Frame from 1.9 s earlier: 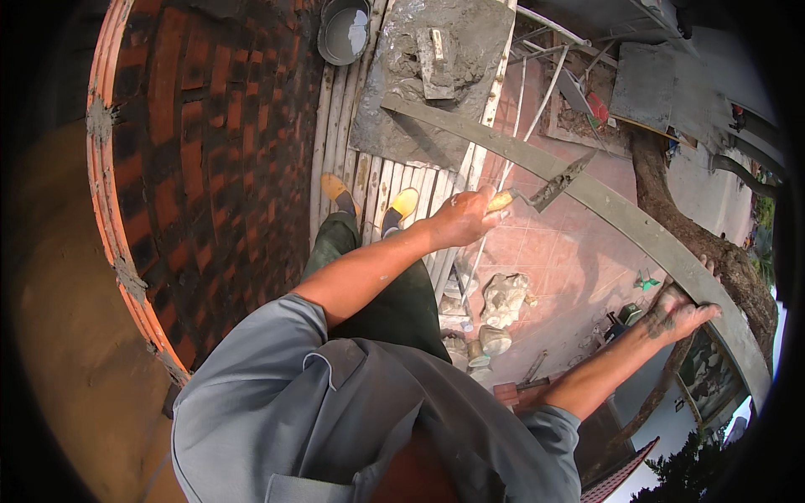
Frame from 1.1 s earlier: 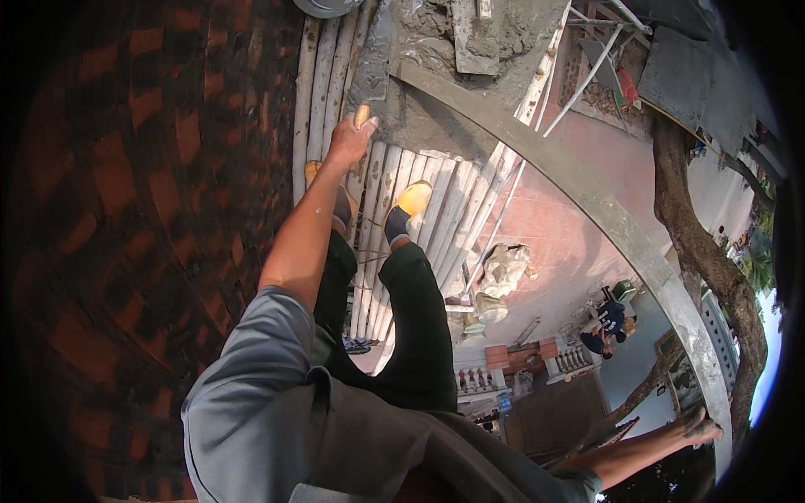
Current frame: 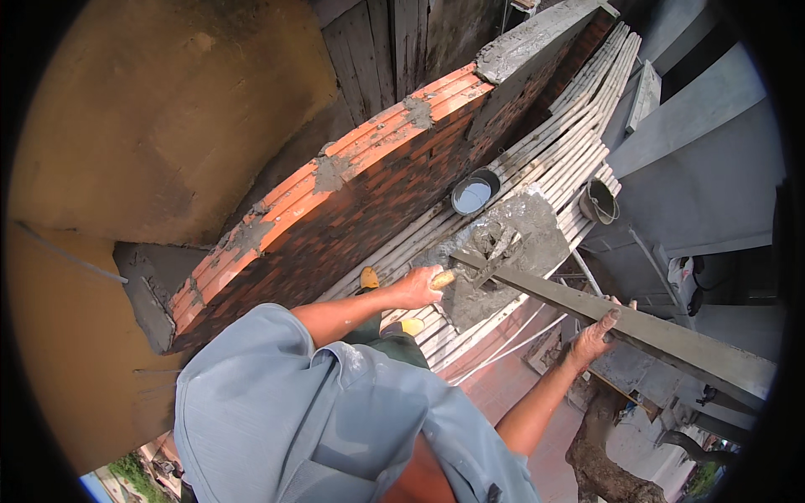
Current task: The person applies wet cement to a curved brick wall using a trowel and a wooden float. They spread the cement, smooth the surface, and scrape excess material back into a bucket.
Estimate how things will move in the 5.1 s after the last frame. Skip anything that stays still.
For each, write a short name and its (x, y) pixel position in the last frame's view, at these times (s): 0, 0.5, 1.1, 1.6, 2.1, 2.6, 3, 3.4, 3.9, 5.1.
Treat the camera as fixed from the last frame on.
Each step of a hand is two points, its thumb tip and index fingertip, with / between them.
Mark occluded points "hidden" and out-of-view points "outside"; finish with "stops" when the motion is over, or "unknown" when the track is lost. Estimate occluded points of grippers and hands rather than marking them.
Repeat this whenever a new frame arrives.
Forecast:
pointed trowel with wooden handle: (463, 268) (422, 177) (204, 181) (135, 413) (138, 426) (138, 390) (154, 373) (154, 359) (145, 355) (147, 352)
long metal straightedge: (610, 317) (594, 166) (349, 132) (151, 378) (131, 419) (94, 389) (109, 351) (114, 333) (115, 311) (117, 297)
left hand: (440, 296)/(439, 277) (390, 249)/(379, 229) (232, 247)/(224, 225) (140, 404)/(137, 397) (138, 420)/(135, 415) (147, 381)/(148, 379) (160, 359)/(164, 359) (159, 347)/(165, 348) (171, 337)/(165, 339) (180, 357)/(180, 359)
right hand: (620, 313)/(633, 305) (509, 139)/(526, 78) (134, 181)/(178, 112) (194, 235)/(194, 194) (198, 211)/(203, 190) (198, 214)/(208, 192) (253, 229)/(270, 207) (304, 233)/(327, 220) (401, 239)/(423, 240) (438, 270)/(453, 276)

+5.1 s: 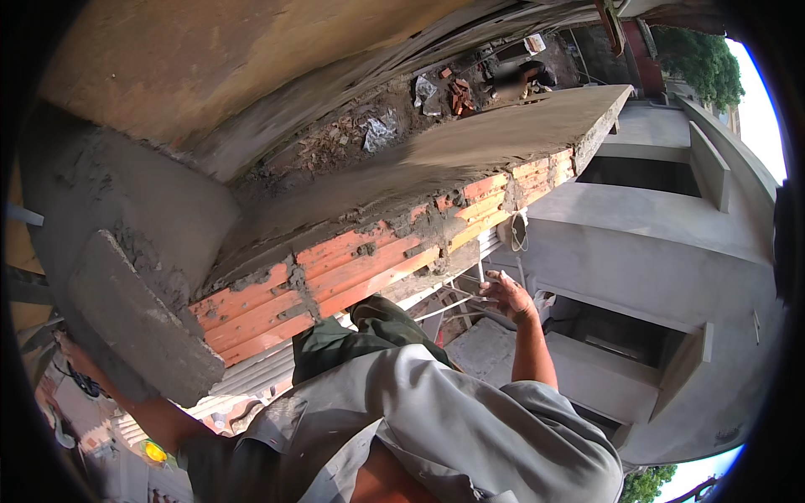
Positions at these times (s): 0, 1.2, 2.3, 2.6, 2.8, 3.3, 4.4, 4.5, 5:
pointed trowel with wooden handle: (44, 329) (147, 375) (384, 249) (412, 253) (403, 257) (380, 259) (433, 237) stops
long metal straightedge: (30, 287) (156, 302) stops
rectangular wooden float: (441, 249) (441, 249) (441, 249) (441, 249) (441, 249) (441, 249) (463, 257) (465, 262) (463, 266)
left hand: (91, 333)/(87, 333) (173, 367)/(167, 376) (380, 281)/(364, 274) (409, 276)/(394, 266) (399, 281)/(388, 271) (378, 275)/(371, 270) (423, 241)/(421, 234) stops
right hand: (492, 281)/(488, 284) (469, 320)/(467, 322) (488, 317)/(483, 316) (488, 290)/(483, 289) (478, 268)/(473, 269) (459, 240)/(460, 241) (467, 255)/(467, 256) (472, 262)/(471, 263) (469, 276)/(464, 273)

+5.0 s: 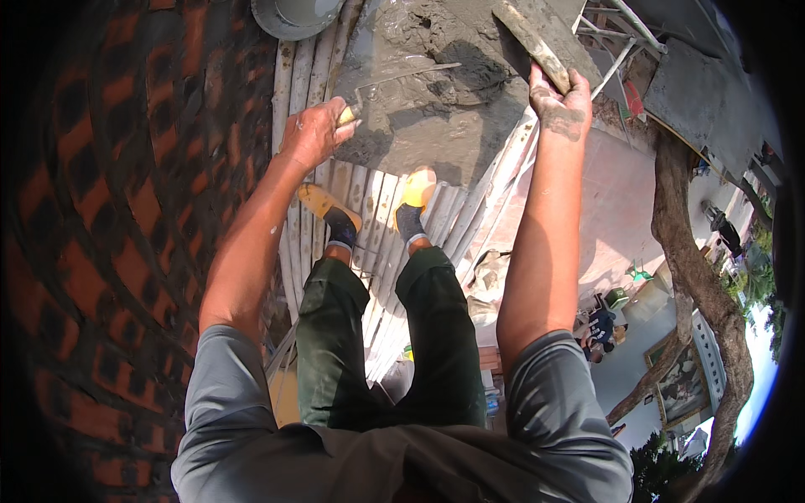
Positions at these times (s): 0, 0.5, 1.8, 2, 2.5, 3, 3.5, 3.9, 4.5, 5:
pointed trowel with wooden handle: (381, 80) (366, 96) (336, 51) (399, 71) (409, 44) (377, 47) (412, 102) (427, 58) (391, 112) (440, 115)
rectangular wooden float: (547, 40) (535, 67) (453, 152) (448, 159) (479, 97) (490, 139) (465, 132) (459, 144) (473, 210) (483, 216)
left hand: (357, 121)/(337, 115) (377, 154)/(359, 148) (339, 74)/(322, 84) (395, 81)/(373, 84) (403, 46)/(374, 50) (364, 92)/(339, 94) (403, 124)/(389, 118) (400, 100)/(388, 90) (380, 149)/(369, 146) (406, 135)/(400, 138)
right hand: (573, 69)/(561, 61) (554, 98)/(542, 88) (447, 158)/(472, 159) (450, 146)/(467, 161) (510, 92)/(494, 99) (517, 130)/(499, 139) (491, 112)/(474, 130) (499, 135)/(475, 140) (507, 208)/(486, 198) (518, 219)/(499, 201)

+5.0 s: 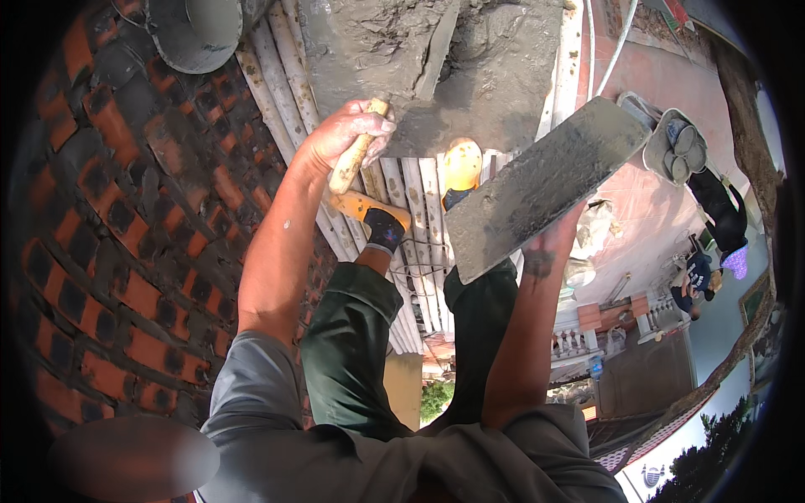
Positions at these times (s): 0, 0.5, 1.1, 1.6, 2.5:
pointed trowel with wooden handle: (425, 73) (396, 169) (387, 46) (458, 66) (493, 18)
rectangular wooden float: (543, 189) (548, 201) (562, 193) (569, 201) (578, 204)
left hand: (386, 117)/(382, 123) (362, 185)/(356, 173) (364, 98)/(357, 102) (444, 93)/(434, 90) (480, 51)/(469, 51)
right hand: (587, 189)/(559, 165) (591, 205)/(567, 180) (595, 196)/(578, 175) (594, 204)/(575, 185) (596, 209)/(579, 190)

